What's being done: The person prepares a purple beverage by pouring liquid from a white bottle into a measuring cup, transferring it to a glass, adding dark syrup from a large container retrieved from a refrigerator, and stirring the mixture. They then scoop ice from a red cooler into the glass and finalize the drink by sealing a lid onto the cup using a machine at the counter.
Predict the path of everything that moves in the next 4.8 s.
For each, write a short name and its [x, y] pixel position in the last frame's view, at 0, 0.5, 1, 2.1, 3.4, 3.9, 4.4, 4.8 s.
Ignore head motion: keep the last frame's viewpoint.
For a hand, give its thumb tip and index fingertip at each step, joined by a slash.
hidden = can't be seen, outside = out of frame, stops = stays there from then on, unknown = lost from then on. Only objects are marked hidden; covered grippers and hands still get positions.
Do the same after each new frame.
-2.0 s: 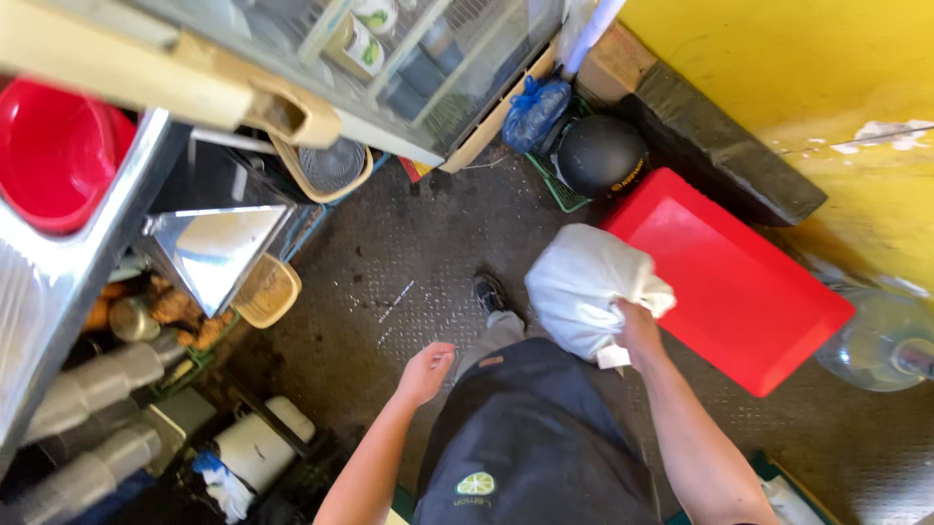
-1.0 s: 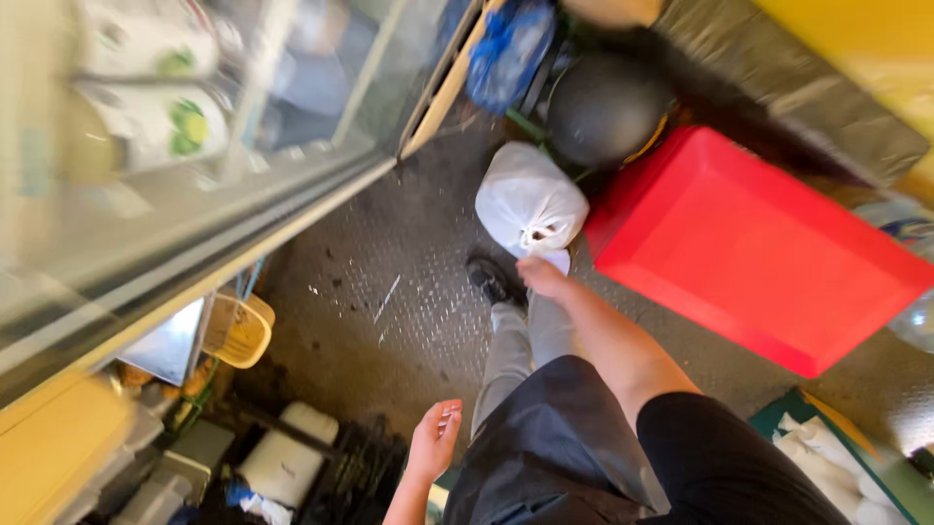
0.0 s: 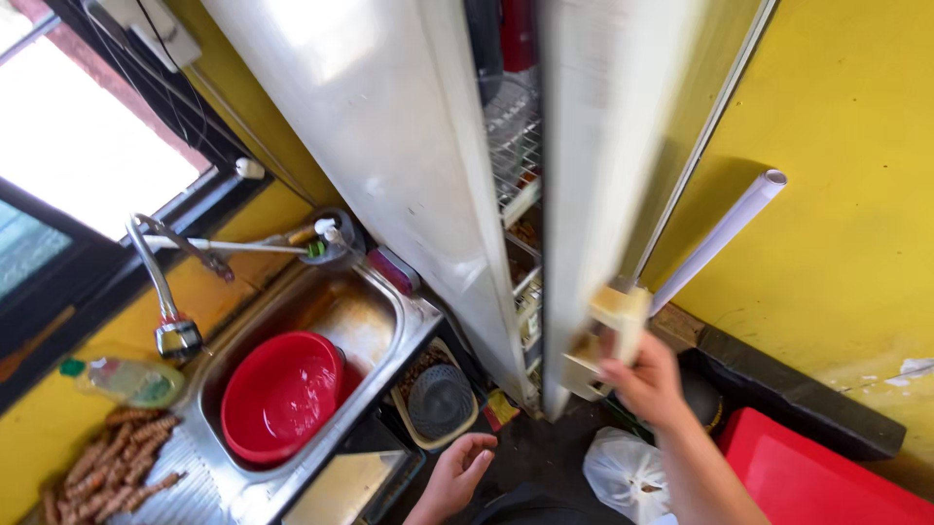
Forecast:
glass refrigerator door with cream handle: [620, 190] [694, 189] [715, 201] [715, 201] [610, 210] [619, 191] [617, 240] [617, 240]
large jug of dark liquid with white flip cap: [483, 44] [441, 54] [403, 63] [644, 352] [384, 397] [443, 420] [562, 505] outside
left hand: [488, 454]/[492, 443] [455, 462]/[458, 451] [427, 432]/[426, 422] [443, 444]/[451, 384] [382, 449]/[379, 399] [422, 452]/[425, 393] [560, 473]/[593, 428] outside
right hand: [606, 369]/[608, 367] [665, 341]/[672, 305] [375, 106]/[393, 1] [621, 416]/[721, 323] [565, 340]/[581, 297] [541, 434]/[579, 361] outside outside

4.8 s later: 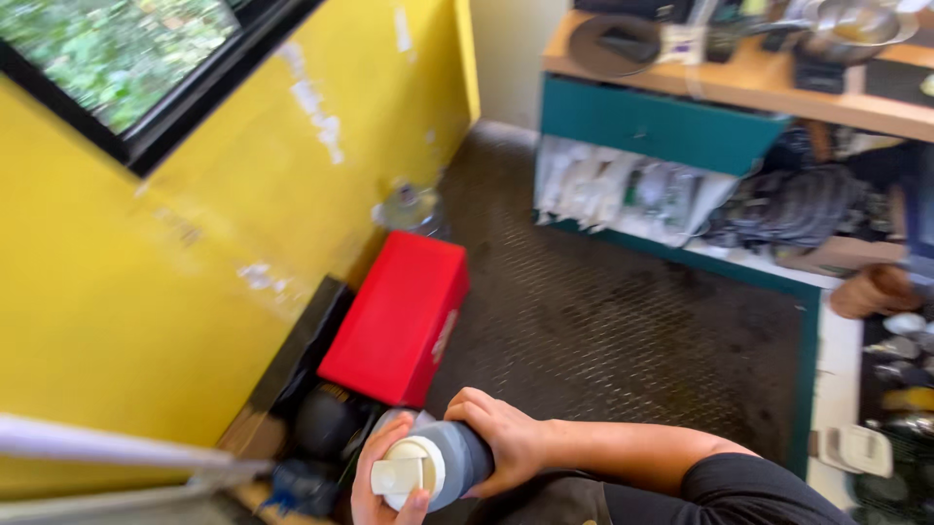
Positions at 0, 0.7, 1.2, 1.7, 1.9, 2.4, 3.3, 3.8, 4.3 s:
large jug of dark liquid with white flip cap: [435, 465] [654, 239] [792, 149] outside outside outside outside stops
left hand: [423, 487]/[398, 430] [662, 214]/[662, 165] [682, 116]/[693, 100] [811, 109]/[818, 99] [847, 104]/[852, 95] [896, 89]/[885, 46] [900, 74]/[896, 48] stops
right hand: [469, 496]/[444, 424] [648, 271]/[682, 223] [770, 168]/[824, 145] outside outside outside outside stops

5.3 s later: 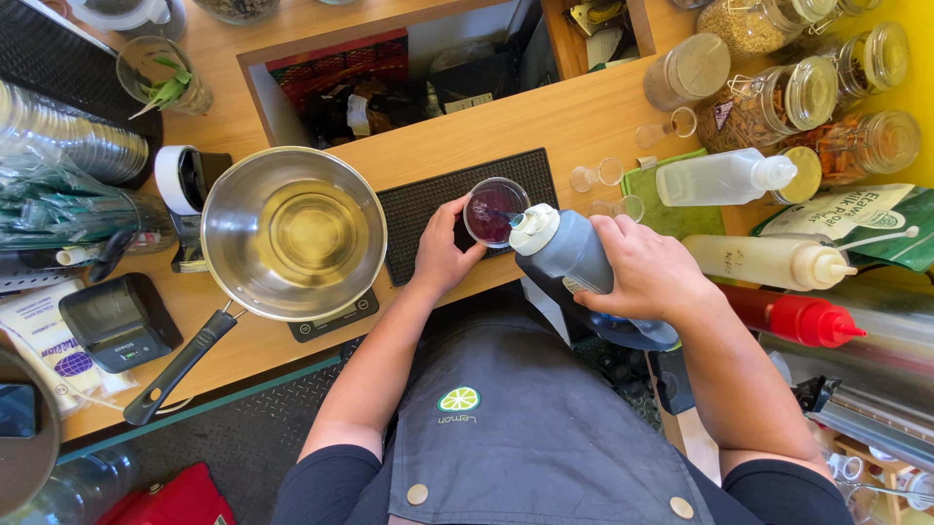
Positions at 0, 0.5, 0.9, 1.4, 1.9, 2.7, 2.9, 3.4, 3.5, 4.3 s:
large jug of dark liquid with white flip cap: [584, 265] [579, 272] [560, 273] [532, 340] [425, 500] outside outside outside outside outside
left hand: [489, 238]/[469, 196] [488, 240]/[470, 198] [486, 239]/[469, 196] [462, 283]/[451, 247] [362, 521]/[338, 503] outside outside outside outside outside
right hand: [579, 300]/[592, 224] [577, 306]/[593, 228] [560, 307]/[586, 245] [537, 368]/[555, 315] [471, 476]/[435, 443] outside outside outside outside outside

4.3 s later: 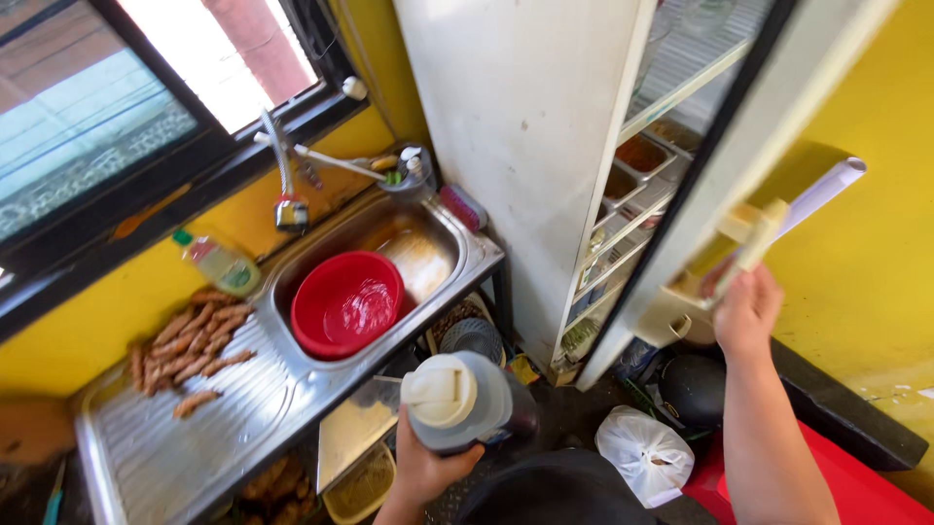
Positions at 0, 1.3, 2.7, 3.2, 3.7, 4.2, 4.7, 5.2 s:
glass refrigerator door with cream handle: [715, 204] [861, 362] outside [830, 292] [832, 197] [715, 200] [715, 200] [681, 244]
large jug of dark liquid with white flip cap: [467, 405] [763, 162] outside stops
left hand: [478, 452]/[432, 385] [448, 476]/[447, 441] [460, 372]/[472, 345] [512, 374]/[533, 367] [520, 421]/[540, 415] [576, 424]/[587, 421] [529, 370]/[537, 365] [469, 348]/[477, 343]
right hand: [745, 267]/[728, 263] [738, 235]/outside outside [824, 404]/[809, 382] [639, 323]/[670, 303] [603, 417]/[600, 396] [611, 331]/[639, 294] [653, 363]/[659, 339]

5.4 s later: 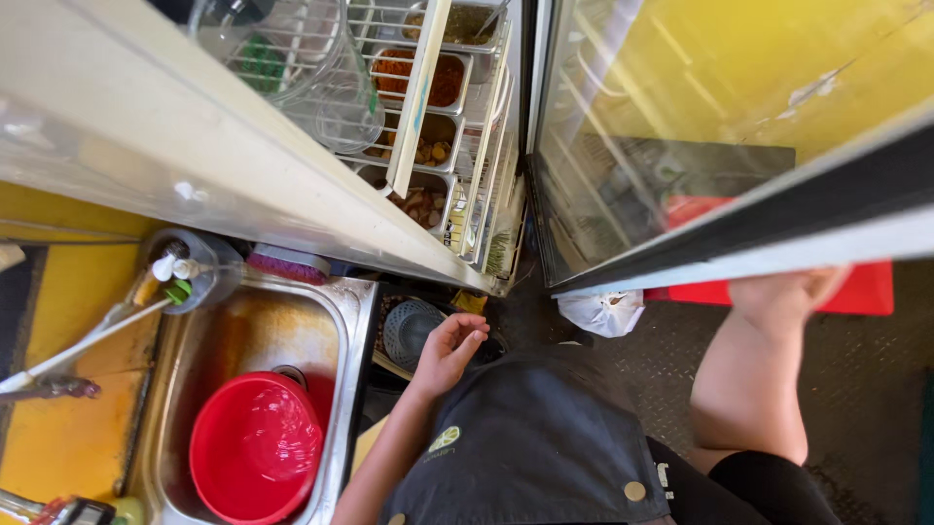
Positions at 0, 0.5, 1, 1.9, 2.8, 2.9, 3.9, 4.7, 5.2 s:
glass refrigerator door with cream handle: [700, 153] [622, 157] [592, 158] [509, 161] stops
steel pan of green leaves: hidden hidden hidden hidden [369, 282] [380, 306] [433, 296] [425, 285] [413, 289]
left hand: [479, 334]/[481, 323] [464, 362]/[465, 348] [464, 387]/[464, 373] [472, 389]/[472, 376] [451, 387]/[445, 362] [441, 374]/[436, 351] [442, 315]/[442, 320] [428, 309]/[428, 311] [415, 314]/[414, 318]
right hand: [798, 249]/[761, 216] [812, 192]/[787, 202] unknown

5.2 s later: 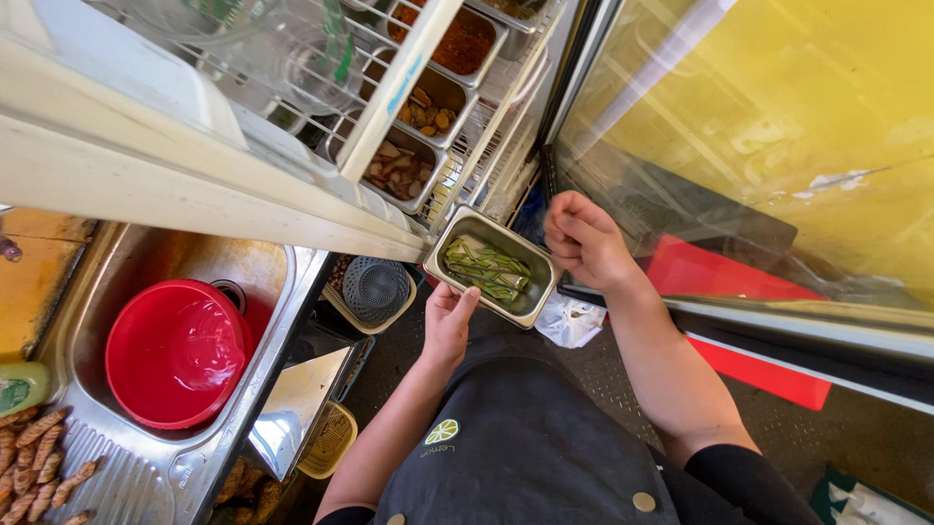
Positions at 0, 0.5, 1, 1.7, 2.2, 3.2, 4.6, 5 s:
glass refrigerator door with cream handle: [744, 175] [744, 175] [744, 175] [744, 175] outside outside hidden hidden
steel pan of green leaves: [492, 267] [518, 256] [599, 207] [592, 212] [586, 216] hidden hidden hidden
left hand: [474, 289]/[472, 292] [495, 297]/[498, 287] [503, 346]/[509, 331] [526, 357]/[535, 343] [710, 431]/[732, 413] [608, 405]/[626, 399] outside outside
right hand: [563, 219]/[559, 218] [583, 266]/[575, 279] [628, 225]/[622, 238] [595, 314]/[591, 322] outside [712, 316]/[705, 308] outside outside

